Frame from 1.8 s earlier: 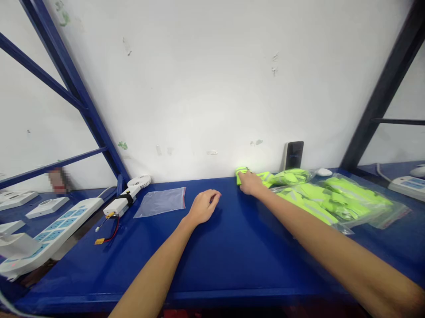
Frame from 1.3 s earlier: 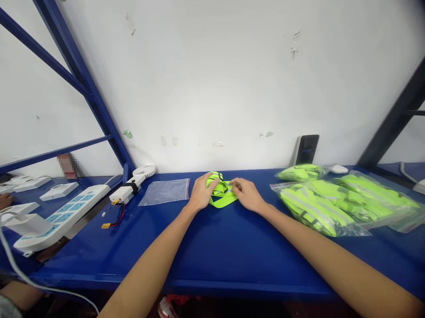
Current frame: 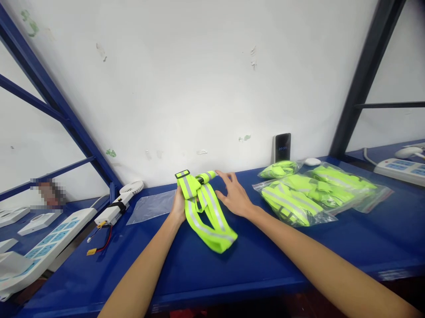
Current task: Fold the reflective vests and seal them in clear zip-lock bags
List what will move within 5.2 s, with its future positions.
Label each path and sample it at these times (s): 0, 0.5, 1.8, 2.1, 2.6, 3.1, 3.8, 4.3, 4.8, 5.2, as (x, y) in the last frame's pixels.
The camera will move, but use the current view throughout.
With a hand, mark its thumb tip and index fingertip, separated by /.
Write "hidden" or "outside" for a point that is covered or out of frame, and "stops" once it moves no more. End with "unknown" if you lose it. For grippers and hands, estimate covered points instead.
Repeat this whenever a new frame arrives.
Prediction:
neon yellow reflective strap vest: (206, 208) (208, 222) (203, 241) (202, 243) (210, 243) (217, 241) (221, 242) (218, 240) (221, 242) (217, 233)
right hand: (219, 191)/(216, 173) (218, 186)/(214, 180) (215, 200)/(211, 176) (214, 191)/(208, 190) (213, 196)/(208, 188) (219, 190)/(219, 177) (222, 192)/(216, 177) (221, 188)/(217, 174) (218, 185)/(214, 184) (220, 188)/(220, 175)

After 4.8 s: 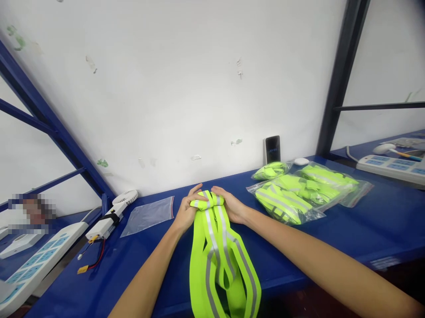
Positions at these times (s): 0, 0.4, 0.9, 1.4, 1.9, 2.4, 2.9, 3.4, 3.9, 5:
neon yellow reflective strap vest: (218, 247) (213, 238) (215, 237) (206, 229) (201, 220) (205, 208) (208, 203) (209, 202) (206, 202) (211, 194)
left hand: (203, 206)/(205, 197) (200, 192)/(211, 190) (201, 203)/(195, 182) (202, 197)/(203, 191) (191, 188)/(208, 191) (197, 195)/(190, 181) (204, 207)/(198, 183) (204, 208)/(204, 188) (203, 210)/(203, 192) (208, 200)/(198, 185)
right hand: (212, 191)/(209, 189) (214, 193)/(214, 180) (211, 192)/(210, 183) (210, 205)/(206, 189) (217, 207)/(201, 198) (217, 182)/(206, 186) (217, 182)/(217, 187) (217, 181)/(216, 190) (208, 196)/(209, 188) (217, 194)/(213, 182)

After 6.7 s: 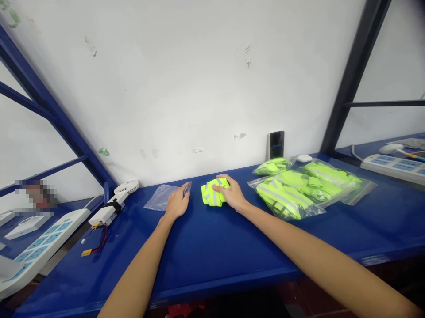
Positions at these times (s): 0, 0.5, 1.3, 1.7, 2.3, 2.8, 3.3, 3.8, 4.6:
neon yellow reflective strap vest: (214, 192) (211, 190) (215, 189) (212, 191) (212, 191) (214, 191) (213, 194) (208, 193) (192, 207)
clear zip-lock bag: (166, 197) (178, 192) (187, 190) (186, 192) (185, 193) (192, 195) (193, 198) (193, 198) (196, 204)
left hand: (188, 191)/(190, 182) (193, 184)/(199, 177) (212, 202)/(208, 176) (208, 204)/(204, 176) (213, 207)/(203, 175) (212, 205)/(210, 180) (218, 208)/(212, 181) (210, 203)/(209, 182) (211, 192)/(212, 176)
right hand: (215, 186)/(216, 178) (212, 182)/(217, 179) (215, 181)/(219, 176) (212, 185)/(216, 180) (214, 184)/(218, 178) (214, 185)/(217, 179) (214, 188)/(215, 183) (213, 188)/(215, 178) (214, 185)/(204, 197)

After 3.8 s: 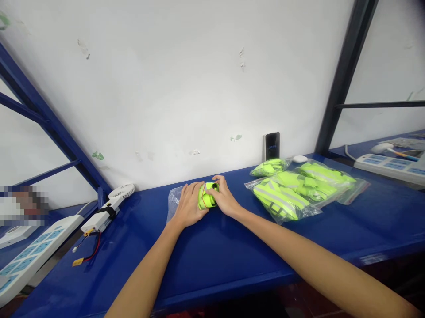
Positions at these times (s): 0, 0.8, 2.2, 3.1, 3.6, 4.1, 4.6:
neon yellow reflective strap vest: (205, 196) (188, 211) (186, 224) (186, 223) (198, 228) (202, 231) (203, 231)
clear zip-lock bag: (189, 201) (192, 208) (191, 222) (190, 221) (196, 228) (201, 232) (201, 232)
left hand: (206, 206)/(205, 184) (207, 195)/(208, 179) (203, 195)/(205, 202) (204, 199)/(206, 202) (200, 193)/(198, 195) (206, 202)/(206, 205) (207, 201)/(205, 205)
right hand: (209, 191)/(211, 181) (211, 187)/(201, 200) (206, 202)/(206, 206) (205, 201)/(205, 205) (207, 198)/(207, 202) (207, 203)/(207, 205) (208, 202)/(207, 205)

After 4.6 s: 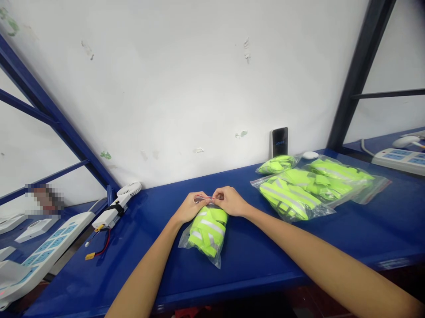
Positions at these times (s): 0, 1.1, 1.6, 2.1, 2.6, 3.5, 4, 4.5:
neon yellow reflective strap vest: (208, 229) (208, 225) (206, 227) (206, 237) (208, 231) (209, 229) (208, 230) (204, 198)
clear zip-lock bag: (206, 230) (206, 226) (205, 227) (206, 238) (207, 231) (209, 229) (207, 230) (202, 199)
left hand: (211, 199)/(210, 203) (207, 194)/(212, 196) (207, 198)/(206, 201) (210, 206)/(208, 209) (209, 199)/(212, 202) (208, 199)/(205, 205) (208, 198)/(202, 206) (186, 184)/(187, 192)
right hand: (212, 200)/(212, 203) (213, 195)/(214, 199) (212, 198)/(212, 201) (209, 205)/(209, 205) (214, 200)/(213, 202) (210, 197)/(221, 201) (211, 197)/(220, 204) (223, 180)/(224, 169)

